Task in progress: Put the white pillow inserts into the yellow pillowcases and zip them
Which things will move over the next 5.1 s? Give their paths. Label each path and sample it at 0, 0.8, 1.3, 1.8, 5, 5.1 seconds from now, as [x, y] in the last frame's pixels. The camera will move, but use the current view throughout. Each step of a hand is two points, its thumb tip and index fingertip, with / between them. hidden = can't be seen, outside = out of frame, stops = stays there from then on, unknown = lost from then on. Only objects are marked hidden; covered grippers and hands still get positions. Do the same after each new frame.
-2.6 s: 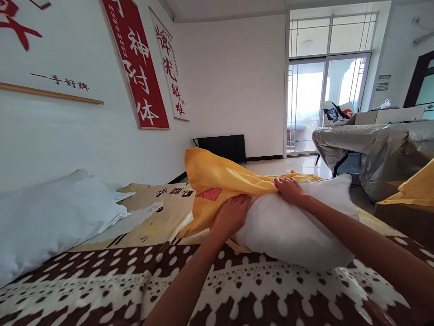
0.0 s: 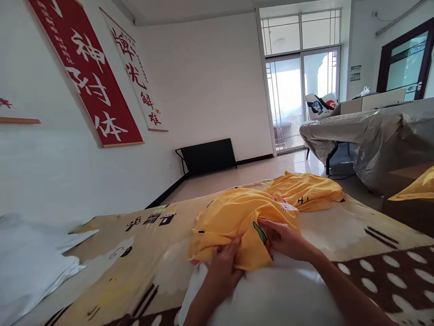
white pillow insert: [264, 290] outside stops
yellow cartoon pillowcase: [241, 226] [236, 229] [220, 254] [244, 261] stops
left hand: [238, 268]/[243, 238] [195, 269]/[189, 288] unknown
right hand: [272, 242]/[256, 222] [293, 217]/[284, 212] [307, 223]/[300, 229] [295, 235]/[288, 237] [329, 294]/[305, 285] [337, 290]/[311, 281]

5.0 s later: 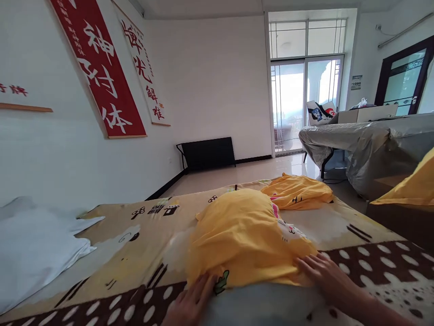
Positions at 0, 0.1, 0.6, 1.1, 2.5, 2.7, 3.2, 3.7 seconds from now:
white pillow insert: [261, 303] [261, 303] [261, 303] [261, 303] [242, 238] [240, 192] [232, 211] [241, 227]
yellow cartoon pillowcase: [244, 240] [245, 240] [246, 225] [232, 212] [238, 201] stops
right hand: [311, 269]/[294, 262] [318, 265]/[299, 259] [308, 197]/[303, 200] [268, 179]/[271, 180] [281, 228]/[278, 227] [288, 183]/[289, 183] [295, 193]/[287, 190] [264, 213]/[266, 225]

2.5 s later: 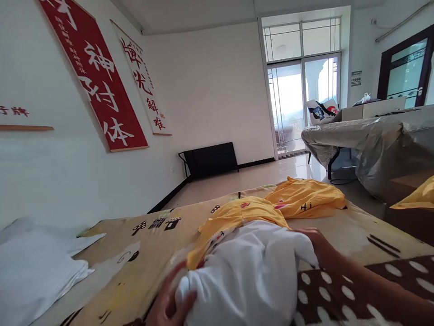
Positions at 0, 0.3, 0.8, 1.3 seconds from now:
white pillow insert: [248, 272] [237, 221] [229, 231] [240, 251]
left hand: [192, 284]/[186, 262] [171, 222]/[171, 216] [168, 242]/[166, 246] [232, 254]/[233, 263]
right hand: [294, 249]/[290, 247] [297, 193]/[298, 192] [306, 203]/[296, 199] [272, 233]/[275, 246]

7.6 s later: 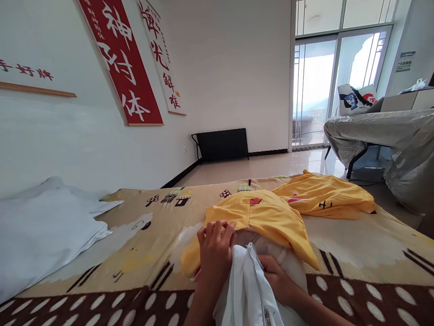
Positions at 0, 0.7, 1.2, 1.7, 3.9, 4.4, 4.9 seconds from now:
white pillow insert: [256, 276] [258, 279] [264, 270] [269, 262] [284, 246] [217, 287] [230, 252]
yellow cartoon pillowcase: [258, 222] [251, 223] [255, 227] [250, 215] [274, 205] [227, 218] [222, 195]
left hand: [230, 231]/[235, 226] [243, 238]/[240, 249] [277, 283]/[275, 277] [239, 241]/[239, 240] [244, 235]/[246, 219] unknown
right hand: [248, 269]/[252, 282] [248, 261]/[245, 272] unknown

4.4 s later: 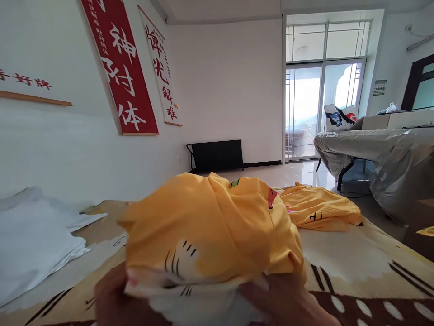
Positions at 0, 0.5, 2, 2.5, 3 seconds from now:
white pillow insert: [203, 306] [219, 268] [236, 254] [245, 232] [264, 263]
yellow cartoon pillowcase: [217, 231] [214, 207] [217, 215] [219, 224] outside
right hand: outside/[225, 284] [263, 250]/[263, 219] [271, 229]/[272, 226] [281, 219]/[280, 212] [315, 258]/[337, 264]

